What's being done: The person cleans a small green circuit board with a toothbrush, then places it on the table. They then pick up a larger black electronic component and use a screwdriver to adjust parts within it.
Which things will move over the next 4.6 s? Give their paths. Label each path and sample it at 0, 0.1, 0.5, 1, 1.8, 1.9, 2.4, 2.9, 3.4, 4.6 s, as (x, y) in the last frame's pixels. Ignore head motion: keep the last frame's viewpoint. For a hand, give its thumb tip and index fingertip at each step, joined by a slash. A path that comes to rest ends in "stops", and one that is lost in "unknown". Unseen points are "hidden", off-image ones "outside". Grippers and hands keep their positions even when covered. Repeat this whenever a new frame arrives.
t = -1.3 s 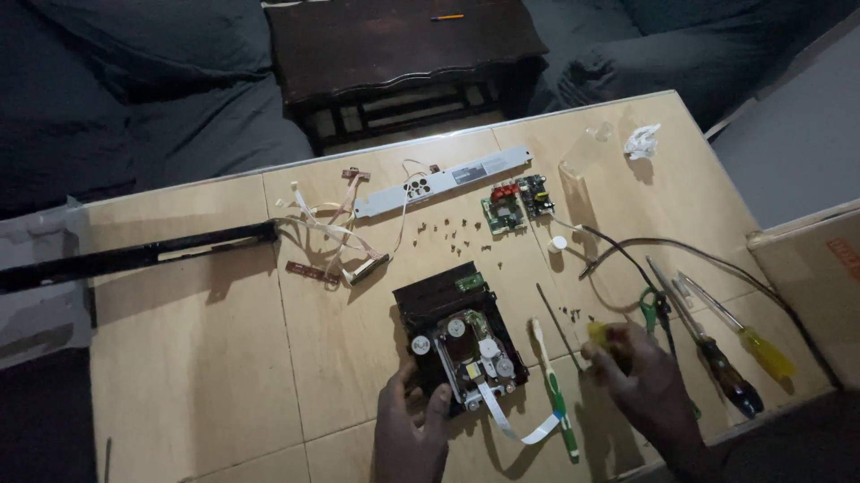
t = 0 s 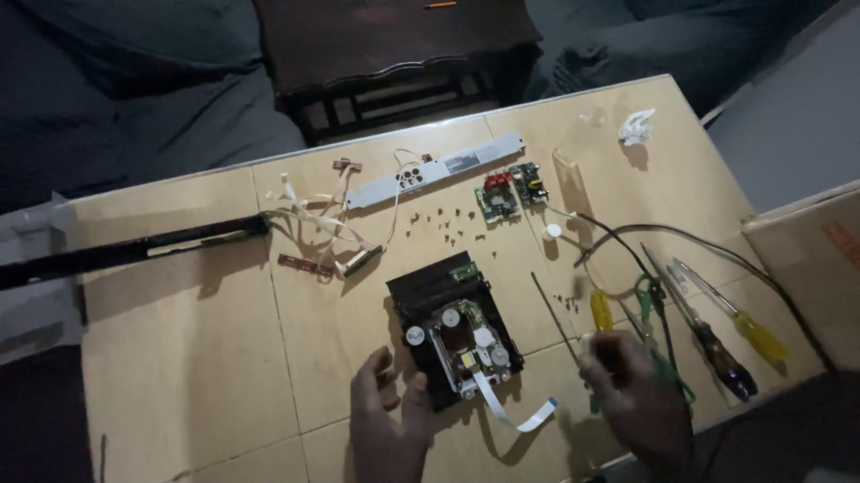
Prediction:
green and white toothbrush: (591, 368) (606, 343) (588, 367) (536, 334) (534, 331) (517, 326) (564, 344) (555, 372) stops
left hand: (419, 375)/(383, 352) (417, 370)/(381, 344) (449, 328)/(435, 291) (434, 318)/(434, 290) (433, 316)/(433, 289) (433, 316)/(434, 290) (428, 315)/(434, 292) (415, 342)/(408, 306) (423, 372)/(411, 362) (440, 364)/(459, 371)
right hand: (584, 358)/(585, 350) (604, 356)/(602, 344) (594, 379)/(589, 360) (542, 342)/(539, 332) (537, 346)/(532, 334) (523, 343)/(520, 331) (571, 358)/(563, 343) (573, 375)/(580, 364) (511, 363)/(511, 334) (588, 378)/(582, 356)

